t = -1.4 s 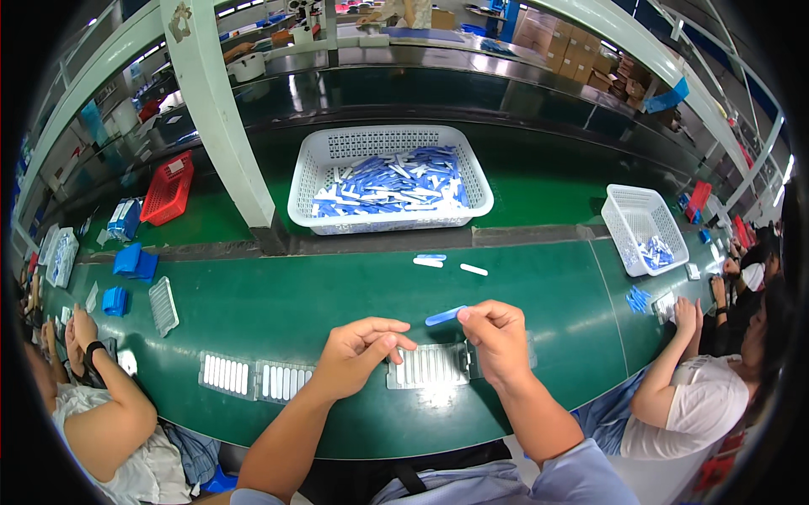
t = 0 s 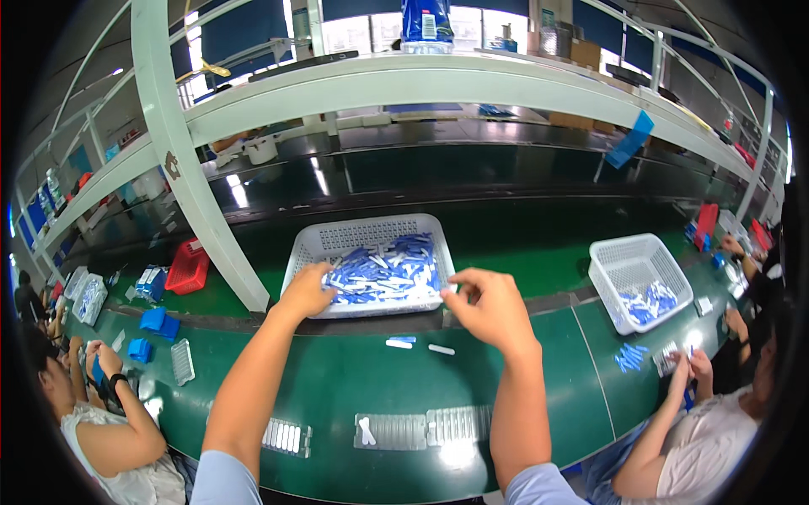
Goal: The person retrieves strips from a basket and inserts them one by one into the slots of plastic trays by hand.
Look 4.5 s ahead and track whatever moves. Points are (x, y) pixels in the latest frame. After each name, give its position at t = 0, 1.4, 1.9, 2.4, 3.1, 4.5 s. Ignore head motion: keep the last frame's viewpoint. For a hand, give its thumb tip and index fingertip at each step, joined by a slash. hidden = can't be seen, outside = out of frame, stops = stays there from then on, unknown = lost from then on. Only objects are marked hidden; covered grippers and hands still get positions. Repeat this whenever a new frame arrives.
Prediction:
left hand: (336, 295)/(332, 271) (330, 309)/(325, 280) (321, 317)/(329, 287) (322, 301)/(328, 284) (334, 272)/(342, 254) (396, 246)/(399, 228)
right hand: (452, 296)/(457, 284) (469, 300)/(472, 275) (470, 302)/(474, 275) unknown

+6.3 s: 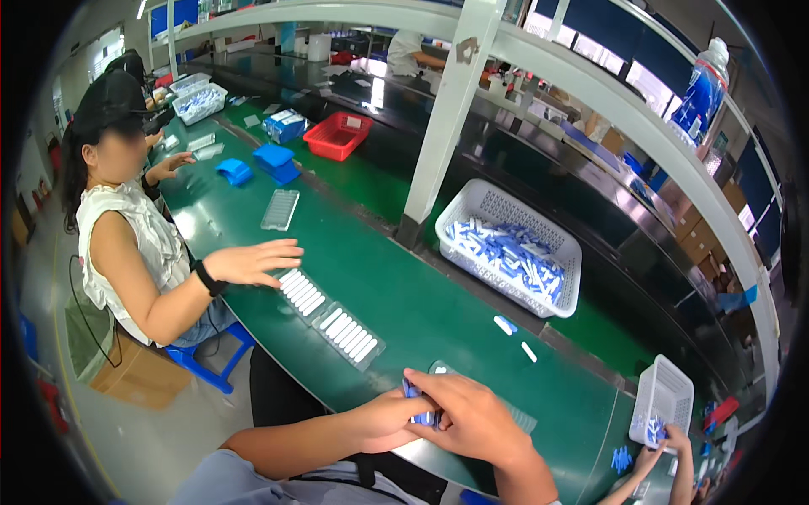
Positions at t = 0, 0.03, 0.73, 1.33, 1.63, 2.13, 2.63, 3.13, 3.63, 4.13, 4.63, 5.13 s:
bunch of blue and white strips: (418, 403) (415, 409) (380, 444) (368, 424) (403, 408) (414, 400) (407, 395) (408, 393) (411, 360) (422, 388) (415, 411) (410, 423)
blue and white strip: hidden hidden hidden (447, 398) (460, 385) (470, 381) (440, 406) (444, 388) (448, 378) stops
left hand: (443, 399)/(454, 396) (439, 407)/(450, 402) (400, 452)/(414, 448) (389, 433)/(401, 428) (420, 411)/(416, 408) (426, 403)/(432, 388) (425, 402)/(430, 397) (418, 396)/(436, 390) (425, 376)/(436, 377) (429, 407)/(439, 410) (422, 422)/(434, 437) (408, 432)/(424, 441)
right hand: (410, 430)/(414, 372) (408, 432)/(409, 379) (405, 457)/(419, 427) (467, 396)/(465, 396) (481, 384)/(478, 389) (488, 381)/(486, 387) (439, 411)/(443, 408) (437, 414)/(441, 404) (459, 393)/(466, 379) (438, 398)/(447, 387) (436, 399)/(437, 385) (466, 393)/(463, 392)

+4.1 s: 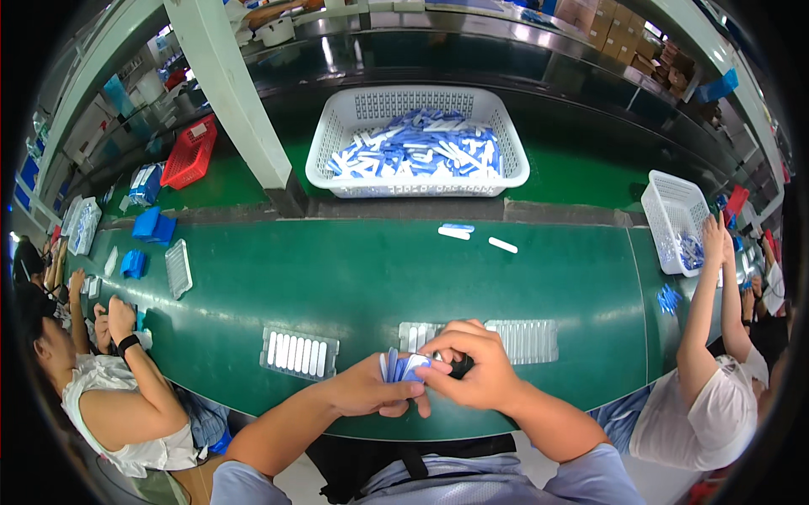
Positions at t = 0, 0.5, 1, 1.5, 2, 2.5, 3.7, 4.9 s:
bunch of blue and white strips: (402, 367) (410, 399) (417, 408) (397, 380) (397, 360) (387, 342) (386, 340) (391, 350)
blue and white strip: hidden hidden (438, 356) (427, 377) (433, 362) (434, 351) stops
left hand: (423, 383)/(439, 375) (424, 407)/(451, 407) (419, 421)/(444, 417) (419, 369)/(443, 382) (424, 364)/(432, 377) (404, 342)/(416, 354) (406, 338)/(417, 352) (416, 352)/(426, 361)
right hand: (426, 370)/(428, 353) (423, 374)/(414, 359) (454, 346)/(451, 346) (448, 359)/(443, 362) (443, 359)/(436, 349) (451, 351)/(453, 348) (461, 337)/(455, 319) (448, 353)/(447, 319)

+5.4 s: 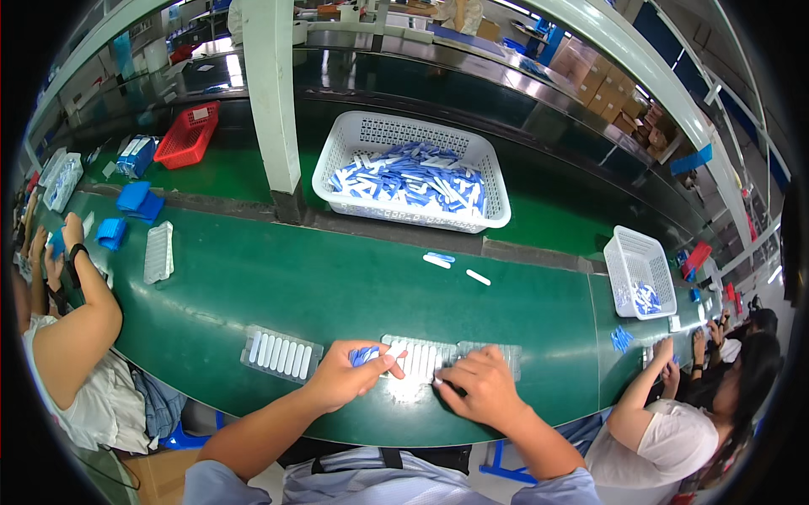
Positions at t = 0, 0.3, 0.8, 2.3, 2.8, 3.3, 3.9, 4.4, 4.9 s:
bunch of blue and white strips: (368, 357) (369, 361) (378, 374) (374, 368) (383, 378) (383, 410) (407, 419) (413, 413) (413, 406)
blue and white strip: hidden hidden (404, 374) (439, 359) stops
blue and white strip: hidden hidden hidden hidden hidden hidden hidden (435, 400) (462, 420)
left hand: (389, 359)/(396, 372) (394, 364)/(403, 371) (398, 377)/(417, 376) (394, 371)/(408, 366) (405, 384)/(418, 381) (406, 420)/(420, 401) (430, 428)/(445, 419) (433, 406)/(448, 400) (437, 405)/(447, 401)
right hand: (445, 381)/(449, 374) (434, 386)/(439, 364) (412, 366)/(409, 364) (452, 376)/(456, 373) (457, 378)/(457, 356) (473, 372)/(478, 365) (438, 415)/(435, 399) (449, 389)/(446, 390) (453, 393)/(454, 386)

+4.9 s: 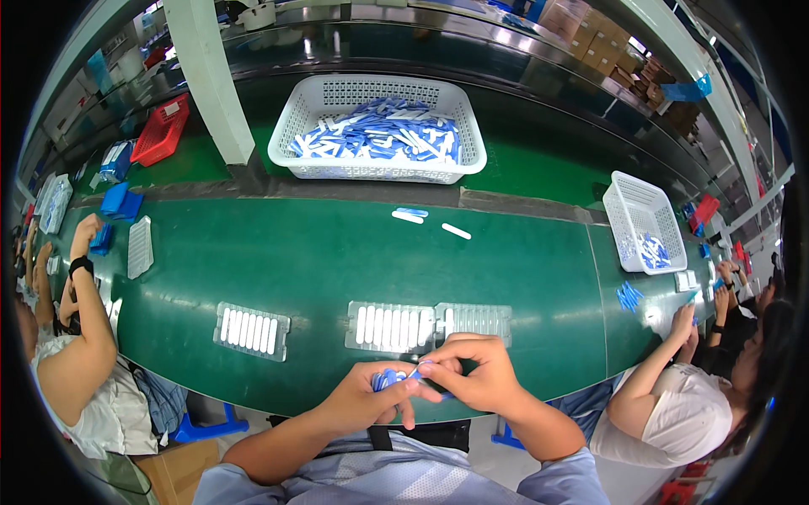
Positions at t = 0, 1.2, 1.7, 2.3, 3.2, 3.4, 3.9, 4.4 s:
bunch of blue and white strips: (389, 380) (391, 372) (391, 365) (407, 366) (427, 367) (414, 355) (406, 354) (407, 354)
blue and white strip: (416, 374) (457, 326) stops
left hand: (414, 379)/(429, 374) (396, 378)/(417, 347) (396, 371)/(414, 347) (426, 368)/(427, 364) (440, 381)/(448, 377) (436, 366)/(442, 358) (419, 357)/(431, 350) (421, 361)/(435, 350)
right hand: (432, 365)/(432, 357) (485, 276)/(490, 272) (487, 273)/(506, 284) (482, 276)/(506, 292) (506, 283)/(523, 294) (489, 367)/(499, 360) (461, 401)/(472, 382) (447, 398)/(470, 395)

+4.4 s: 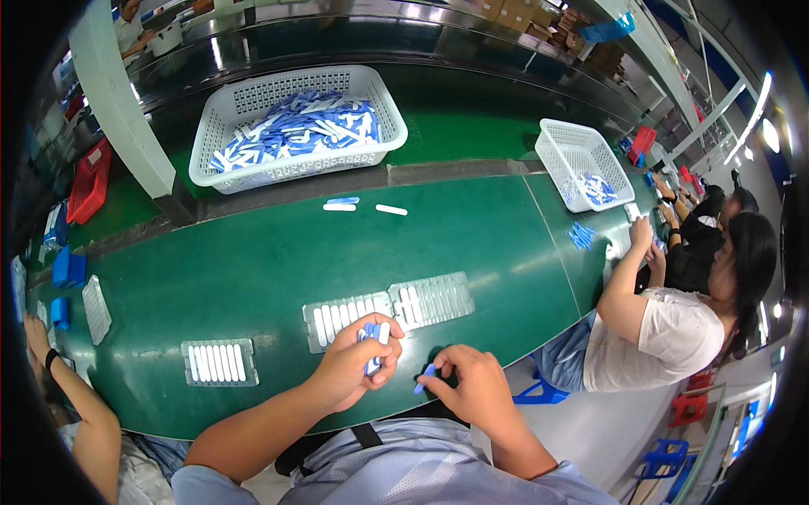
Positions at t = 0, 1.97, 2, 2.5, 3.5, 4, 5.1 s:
bunch of blue and white strips: (374, 346) (384, 339) (387, 341) (393, 337) (388, 336) (392, 345) (386, 343)
blue and white strip: hidden (400, 333) (399, 339) (431, 302) stops
left hand: (389, 349)/(400, 335) (410, 349)/(423, 332) (411, 351)/(425, 335) (411, 354)/(422, 327) (410, 339)/(422, 320) (416, 349)/(426, 351) (415, 350)/(421, 346)
right hand: (427, 379)/(449, 369) (415, 316)/(416, 305) (415, 322)/(415, 315) (448, 328)/(445, 314) (429, 335)/(428, 324) (426, 343)/(417, 331) (437, 341)/(429, 316)

